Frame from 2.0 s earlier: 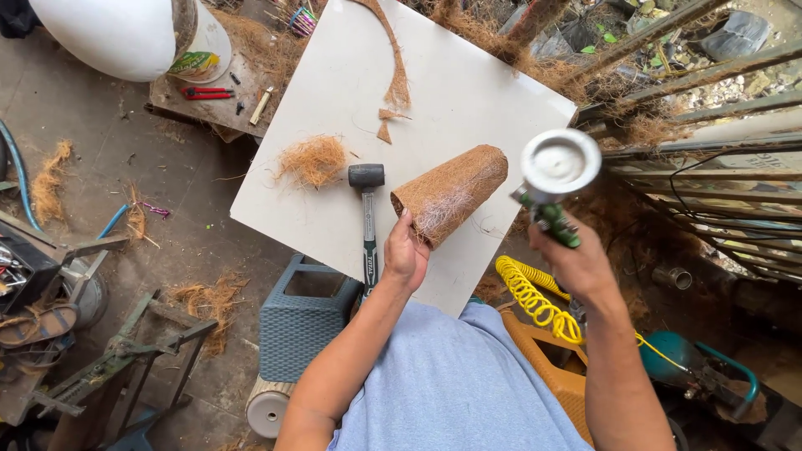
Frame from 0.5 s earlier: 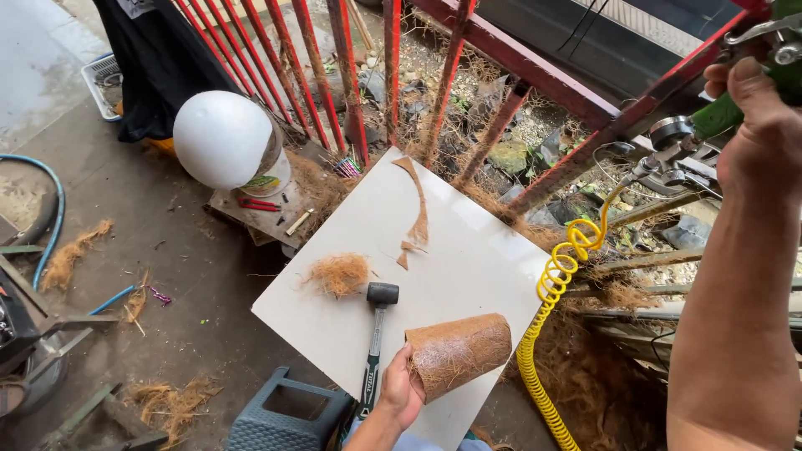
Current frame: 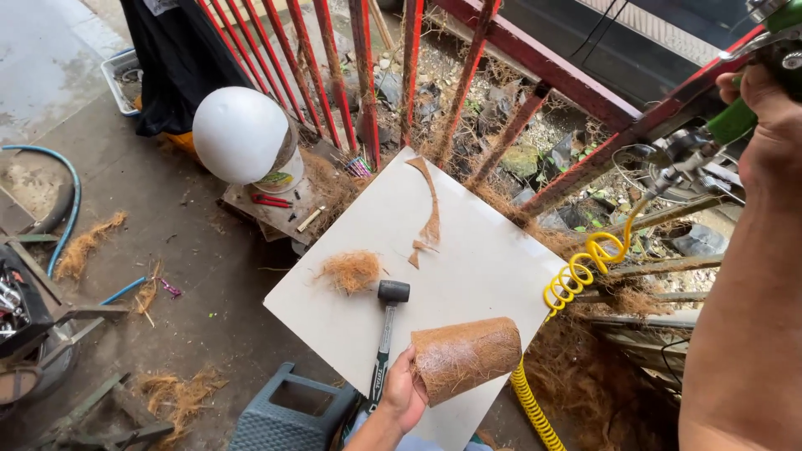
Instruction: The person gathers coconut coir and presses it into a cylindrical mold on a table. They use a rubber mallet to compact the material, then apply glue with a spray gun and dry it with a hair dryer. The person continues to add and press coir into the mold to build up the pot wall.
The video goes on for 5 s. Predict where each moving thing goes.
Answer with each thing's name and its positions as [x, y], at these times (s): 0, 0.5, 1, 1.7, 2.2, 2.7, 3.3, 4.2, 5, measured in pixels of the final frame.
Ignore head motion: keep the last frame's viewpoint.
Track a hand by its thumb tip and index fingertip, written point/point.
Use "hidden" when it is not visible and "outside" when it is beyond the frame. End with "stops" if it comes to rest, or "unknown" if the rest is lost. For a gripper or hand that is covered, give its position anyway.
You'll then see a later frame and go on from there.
tapered brown coir pot: [466, 357] [461, 351] [487, 359] [543, 383] [572, 392] [602, 357] [470, 342] [429, 341] [432, 340]
green spray gun with metal cup: [747, 98] [744, 96] [719, 114] [719, 114] [719, 114] [719, 114] hidden hidden hidden
black hair dryer: hidden hidden outside outside outside outside [551, 405] [472, 362] [475, 350]
left hand: [412, 345]/[435, 339] [408, 340]/[434, 333] [439, 339]/[461, 334] [511, 380]/[529, 379] [539, 387]/[558, 383] [556, 353]/[578, 340] [434, 341]/[452, 328] [378, 339]/[414, 332] [382, 335]/[416, 328]
right hand: [751, 59]/[736, 64] [732, 81]/[771, 74] outside unknown

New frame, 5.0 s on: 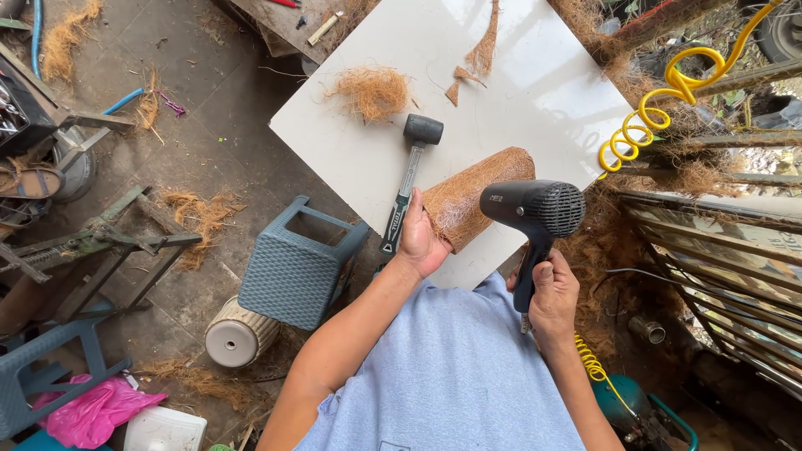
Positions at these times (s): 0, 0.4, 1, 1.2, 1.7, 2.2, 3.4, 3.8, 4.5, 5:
tapered brown coir pot: [471, 197] [476, 188] [483, 189] [483, 190] [474, 197] [478, 197] [503, 204] [556, 211] [641, 288] [648, 296]
black hair dryer: [535, 215] [511, 224] [497, 236] [497, 237] [524, 226] [532, 227] [595, 242] [651, 284] outside outside
left hand: [415, 185]/[454, 182] [416, 186]/[458, 185] [418, 188]/[461, 189] [419, 187]/[462, 189] [421, 188]/[462, 188] [424, 187]/[465, 185] [454, 188]/[494, 194] [499, 196]/[538, 205] [608, 277]/[622, 270] [618, 283]/[623, 279]
right hand: [547, 260]/[522, 254] [527, 269]/[506, 261] [510, 278]/[495, 269] [511, 278]/[497, 269] [532, 271]/[515, 263] [541, 273]/[520, 264] [560, 288]/[542, 284] [597, 316]/[578, 308] outside outside

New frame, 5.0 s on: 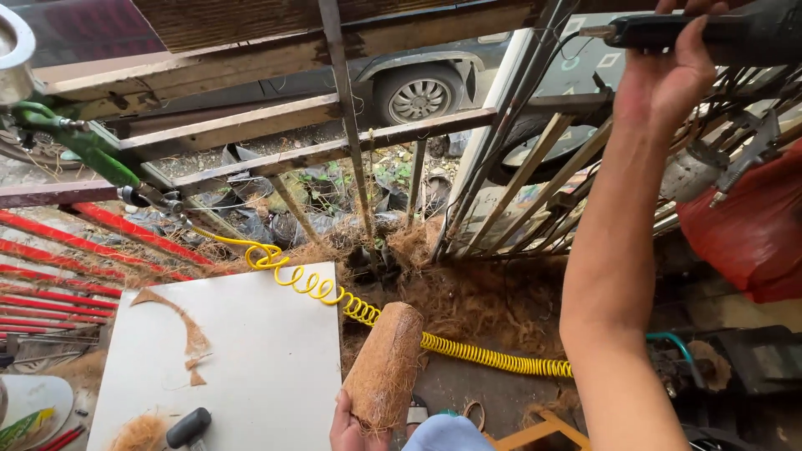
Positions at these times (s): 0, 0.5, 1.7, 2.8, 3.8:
tapered brown coir pot: [383, 367] [390, 373] outside outside outside
black hair dryer: [733, 31] [702, 60] hidden hidden hidden
left hand: [341, 393]/[364, 373] [348, 398]/[372, 378] outside outside outside
right hand: [697, 19]/[722, 4] [667, 50]/[687, 37] outside outside outside

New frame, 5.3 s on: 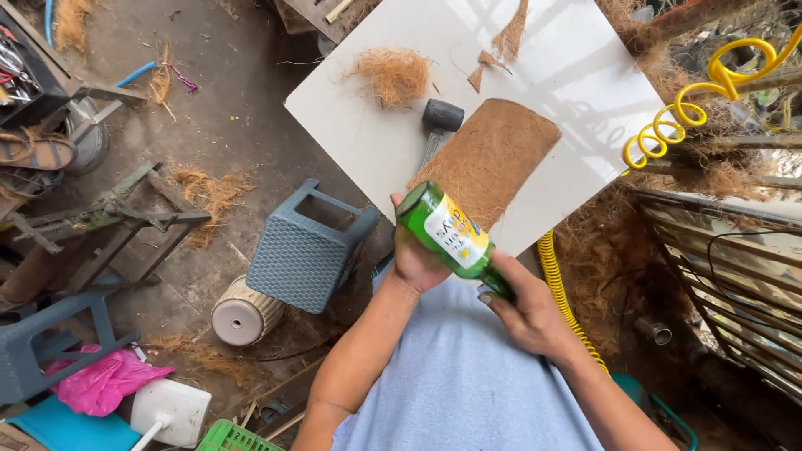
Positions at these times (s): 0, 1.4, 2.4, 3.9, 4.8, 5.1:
tapered brown coir pot: [489, 163] [512, 191] [489, 203] [474, 214] [494, 214] [493, 197]
green glass bottle: [451, 234] [498, 218] [602, 179] [555, 181] [568, 181] [568, 181]
left hand: [391, 199]/[452, 197] [435, 210]/[467, 203] [429, 201]/[460, 190] [446, 223]/[446, 205] [473, 193]/[474, 170] [447, 190]/[452, 158]
right hand: [492, 298]/[500, 250] [544, 267]/[536, 252] [607, 238]/[590, 230] [572, 178]/[589, 159] [537, 253]/[549, 234] [547, 237]/[549, 225]

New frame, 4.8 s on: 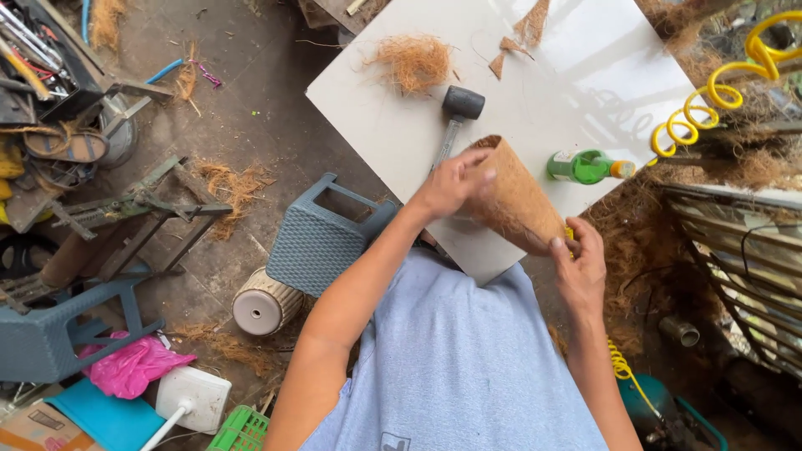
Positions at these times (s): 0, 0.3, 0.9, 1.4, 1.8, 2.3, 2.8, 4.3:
tapered brown coir pot: [514, 197] [514, 180] [560, 180] [548, 171] stops
clump of loose coir fiber: [411, 63] [411, 63] [411, 63] [411, 63] [417, 65] [435, 76] [419, 92] [448, 96]
left hand: [493, 174]/[494, 152] [466, 173]/[472, 142] [517, 168]/[523, 135] [467, 164]/[454, 130] [393, 95]/[409, 60] [408, 90]/[410, 82] [403, 40]/[414, 46] [433, 82]/[436, 85]
right hand: [558, 238]/[571, 219] [569, 222]/[571, 211] [606, 217]/[610, 208] [598, 246]/[595, 238] [496, 262]/[486, 253] [447, 106]/[445, 83] [452, 87]/[450, 80] [479, 97]/[477, 107]

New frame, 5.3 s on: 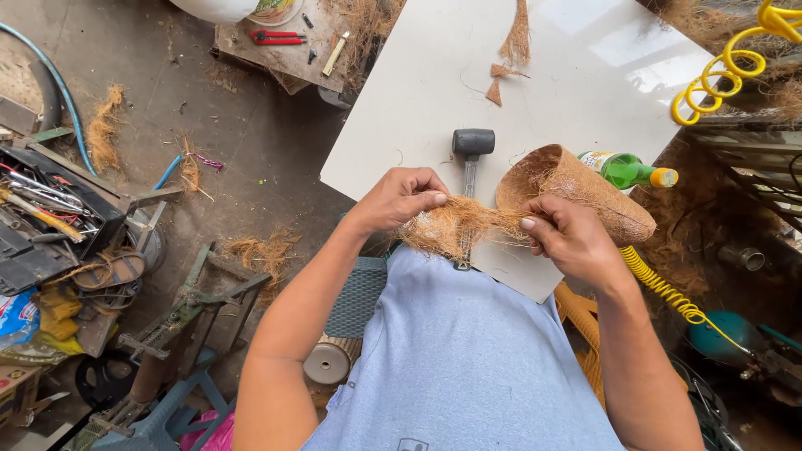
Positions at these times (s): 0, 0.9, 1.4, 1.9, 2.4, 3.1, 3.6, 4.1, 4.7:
clump of loose coir fiber: [457, 225] [464, 215] [468, 214] [463, 191] [458, 186] [467, 213] [448, 215] [407, 178] [450, 192]
small tuft of coir fiber: hidden hidden hidden hidden hidden hidden [520, 210] [603, 230] [602, 256]
left hand: [447, 197]/[449, 198] [446, 188]/[447, 191] [447, 188]/[448, 192] [439, 174]/[442, 177] [428, 172]/[431, 177] [472, 226]/[457, 206] [452, 204]/[438, 204] [461, 183]/[458, 144] [598, 260]/[602, 253]
right hand: [526, 219]/[519, 211] [536, 198]/[539, 174] [524, 195]/[530, 188] [458, 233]/[487, 183] [472, 218]/[480, 184] [472, 205]/[472, 192] [546, 211]/[549, 201] [645, 239]/[646, 230] [611, 266]/[615, 247]

